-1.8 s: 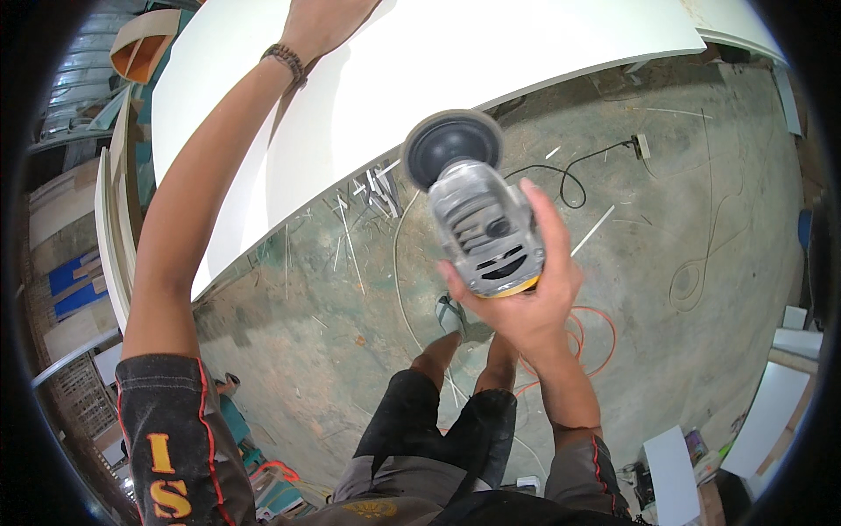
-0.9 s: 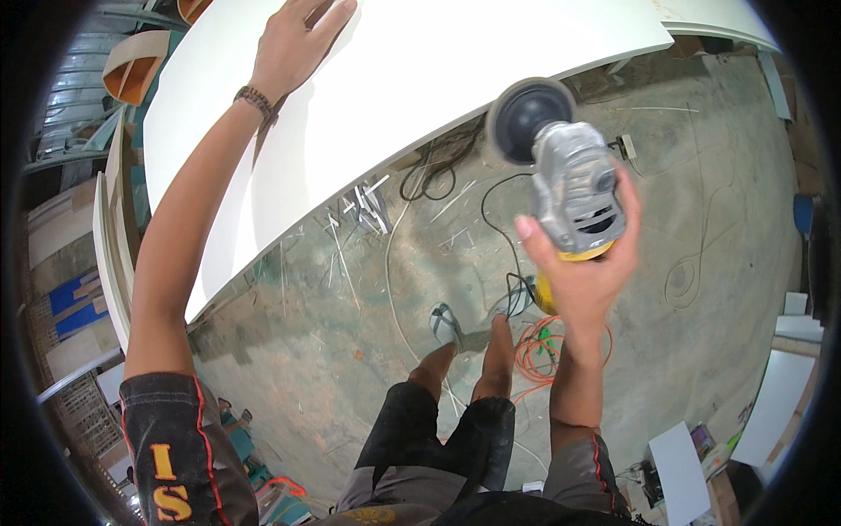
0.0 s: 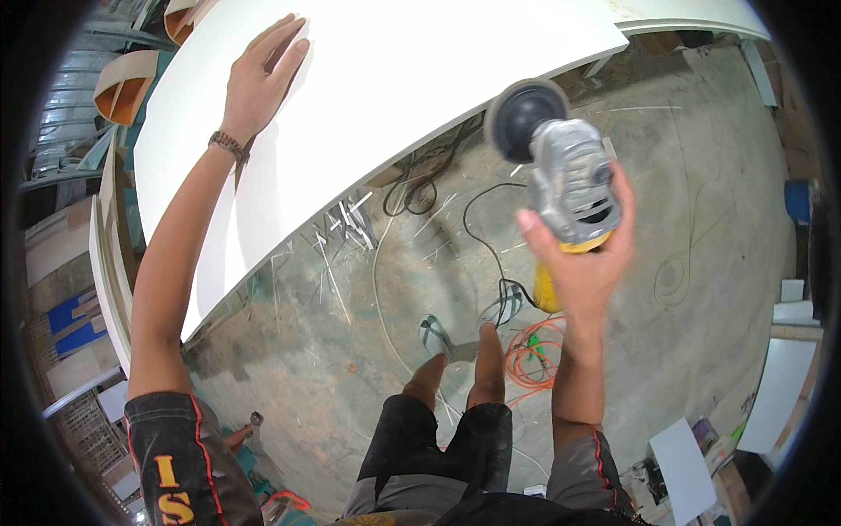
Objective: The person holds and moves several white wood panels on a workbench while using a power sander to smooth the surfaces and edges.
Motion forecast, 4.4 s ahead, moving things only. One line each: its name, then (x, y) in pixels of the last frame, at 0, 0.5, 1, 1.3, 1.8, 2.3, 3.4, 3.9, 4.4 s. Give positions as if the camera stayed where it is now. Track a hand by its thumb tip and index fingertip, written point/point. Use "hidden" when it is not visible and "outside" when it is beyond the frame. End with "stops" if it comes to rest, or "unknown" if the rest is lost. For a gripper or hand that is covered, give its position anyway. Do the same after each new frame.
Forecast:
yellow and silver power sander: (572, 181) (578, 168) (562, 179) (449, 235) (367, 308) (686, 431) (761, 427) (760, 442) (759, 437)
white wood panel: (361, 76) (361, 76) (361, 76) (361, 76) (361, 76) (361, 76) (323, 87) (331, 66) (319, 75)
left hand: (304, 48)/(300, 23) (303, 46)/(300, 23) (305, 41)/(297, 27) (309, 39)/(300, 23) (283, 34)/(294, 19) (334, 259)/(344, 257) (357, 235)/(365, 221) (444, 195)/(365, 234) (409, 288)/(328, 281)
right hand: (524, 216)/(601, 158) (533, 202)/(608, 146) (519, 216)/(594, 154) (418, 278)/(481, 199) (361, 340)/(391, 274) (652, 437)/(721, 398) (764, 431)/(781, 413) (761, 445)/(779, 425) (756, 442)/(778, 416)

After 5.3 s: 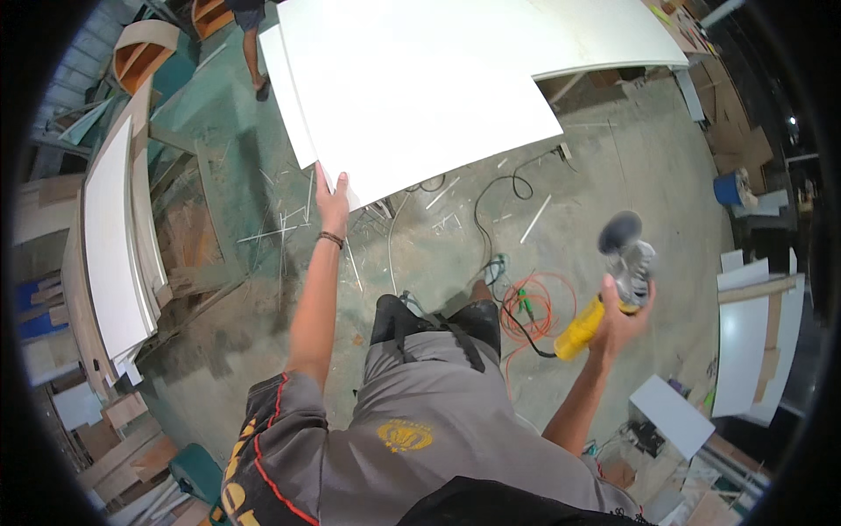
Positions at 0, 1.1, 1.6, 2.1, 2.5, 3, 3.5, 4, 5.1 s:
yellow and silver power sander: (623, 280) (404, 261) (405, 258) (395, 261) (400, 259) (412, 252) (446, 235) (488, 216) (563, 181)
white wood panel: (407, 72) (429, 154) stops
left hand: (345, 178)/(315, 167) (371, 135)/(346, 117) (368, 133)/(343, 115) (368, 133)/(343, 113) (366, 132)/(342, 114) (363, 135)/(344, 114) (362, 137)/(343, 115) (358, 137)/(339, 117) (340, 141)/(330, 122)
right hand: (608, 283)/(642, 276) (392, 282)/(417, 244) (390, 276)/(420, 242) (383, 281)/(411, 244) (386, 277)/(416, 242) (396, 270)/(429, 236) (425, 253)/(464, 221) (465, 231)/(503, 204) (544, 190)/(573, 174)

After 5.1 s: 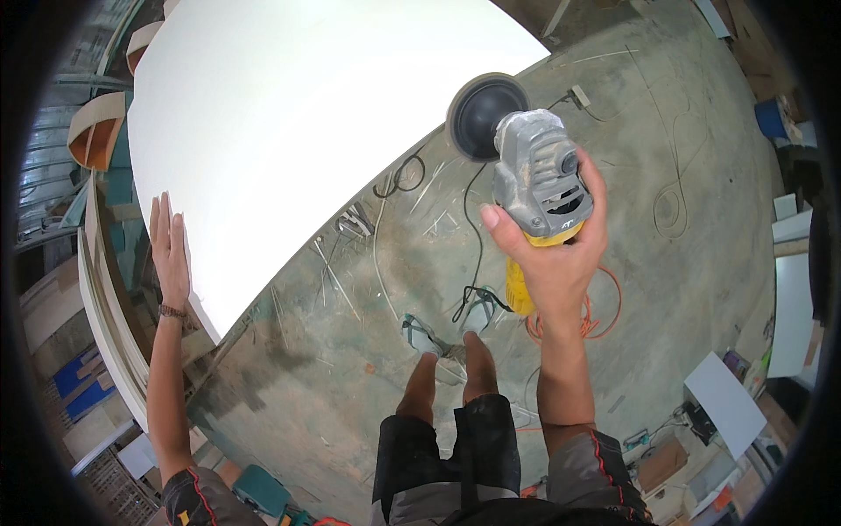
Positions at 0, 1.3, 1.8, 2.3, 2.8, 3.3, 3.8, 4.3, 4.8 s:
yellow and silver power sander: (539, 176) (673, 231) (778, 396) (773, 440) (724, 513) outside (512, 518) (382, 458) (241, 398)
white wood panel: (289, 112) (289, 112) (262, 66) (237, 106) (224, 109) (261, 96) (300, 104) stops
left hand: (177, 219)/(165, 195) (196, 232)/(184, 215) (400, 119)/(417, 134) (249, 306)/(255, 299) (198, 336)/(194, 328) (154, 302)/(152, 294) unknown
right hand: (489, 213)/(564, 149) (658, 245)/(691, 216) (784, 401)/(797, 377) unknown

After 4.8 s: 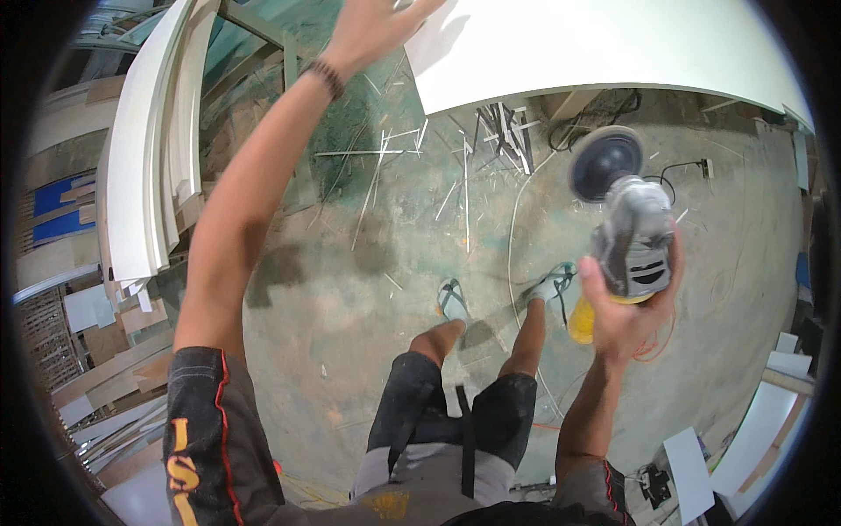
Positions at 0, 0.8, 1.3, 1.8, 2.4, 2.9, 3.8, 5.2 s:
yellow and silver power sander: (633, 237) (463, 191) (482, 188) (496, 184) (598, 161) (668, 152) (745, 147) (715, 149)
right hand: (585, 261)/(667, 220) (436, 222)/(502, 160) (446, 219)/(520, 158) (456, 217)/(532, 158) (552, 181)/(628, 144) (637, 161)/(688, 142) (734, 147)/(752, 142) (702, 169)/(728, 135)

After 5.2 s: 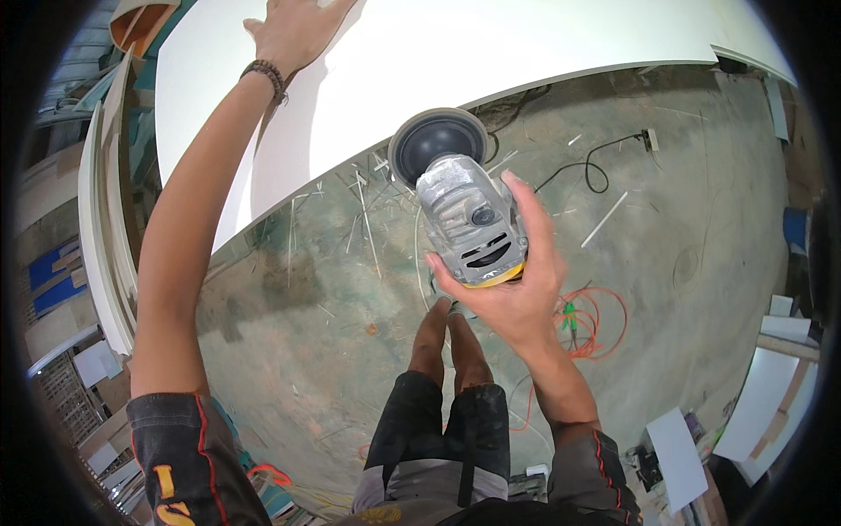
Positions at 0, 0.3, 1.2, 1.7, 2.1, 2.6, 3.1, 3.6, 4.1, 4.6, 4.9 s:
yellow and silver power sander: (469, 217) (496, 206) (660, 147) (710, 133) (732, 129) (736, 140) (759, 217) (794, 373) (776, 411) (779, 412) (776, 424)
white wood panel: (414, 50) (414, 50) (414, 50) (414, 50) (414, 50) (414, 50) (414, 50) (398, 9) (403, 16) (364, 44) (385, 36)
right hand: (440, 257)/(510, 178) (459, 244)/(538, 167) (623, 162)/(678, 132) (689, 138)/(719, 124) (720, 128)/(735, 123) (729, 136)/(741, 137) (759, 216)/(765, 216) unknown

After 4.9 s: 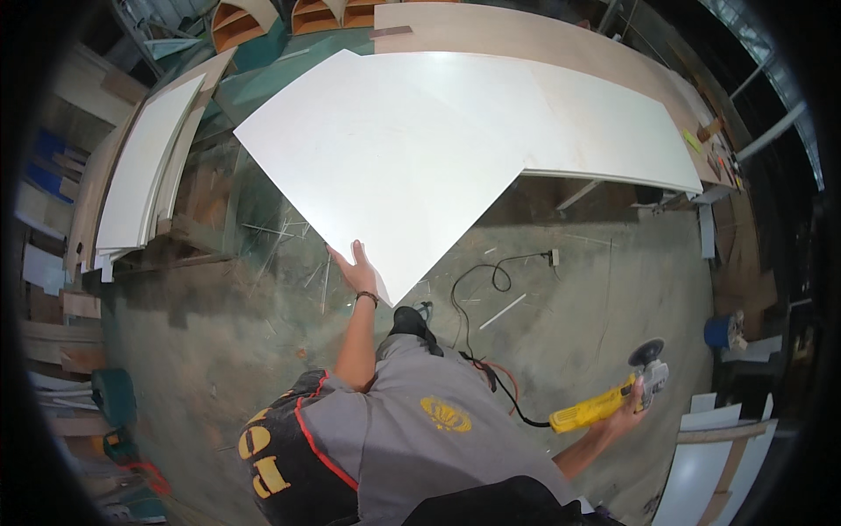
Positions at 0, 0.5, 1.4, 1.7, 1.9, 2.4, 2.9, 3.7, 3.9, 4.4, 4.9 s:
yellow and silver power sander: (628, 391) (624, 395) (560, 331) (462, 322) (400, 313) (322, 305) (311, 300) (314, 297) (326, 298) (349, 293) (381, 285)
white wood panel: (384, 151) (369, 182) (378, 162) (389, 189) (375, 217) stops
left hand: (356, 244)/(324, 248) (315, 271)/(289, 258) (292, 235)/(269, 219) (317, 222)/(288, 197) (320, 205)/(295, 174) (329, 186)/(311, 162) (330, 184)/(312, 161) (326, 189)/(316, 160) (327, 184)/(313, 160) (324, 184)/(311, 165) (321, 187)/(297, 168)
right hand: (639, 383)/(643, 383) (636, 385)/(642, 389) (549, 332)/(582, 324) (439, 329)/(484, 312) (378, 322)/(421, 303) (309, 317)/(337, 295) (299, 312)/(324, 291) (298, 309)/(328, 288) (307, 308)/(340, 288) (328, 301)/(364, 285) (360, 291)/(398, 278)

